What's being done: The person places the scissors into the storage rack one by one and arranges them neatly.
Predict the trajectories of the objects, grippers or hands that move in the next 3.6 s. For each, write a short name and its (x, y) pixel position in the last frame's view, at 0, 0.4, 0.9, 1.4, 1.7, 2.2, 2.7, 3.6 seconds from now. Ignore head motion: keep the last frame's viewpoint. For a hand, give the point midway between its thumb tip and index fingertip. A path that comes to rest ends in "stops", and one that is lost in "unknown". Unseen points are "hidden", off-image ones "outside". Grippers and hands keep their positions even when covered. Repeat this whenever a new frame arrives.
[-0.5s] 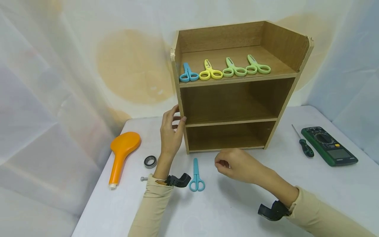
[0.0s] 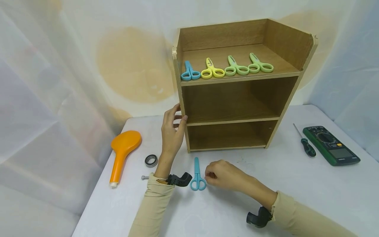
light blue scissors with blade cover: (198, 176) (198, 175) (200, 177) (210, 179) (220, 171) (238, 158) (260, 125) (293, 51)
right hand: (207, 179) (204, 182) (208, 184) (221, 186) (230, 180) (247, 167) (272, 136) (304, 61)

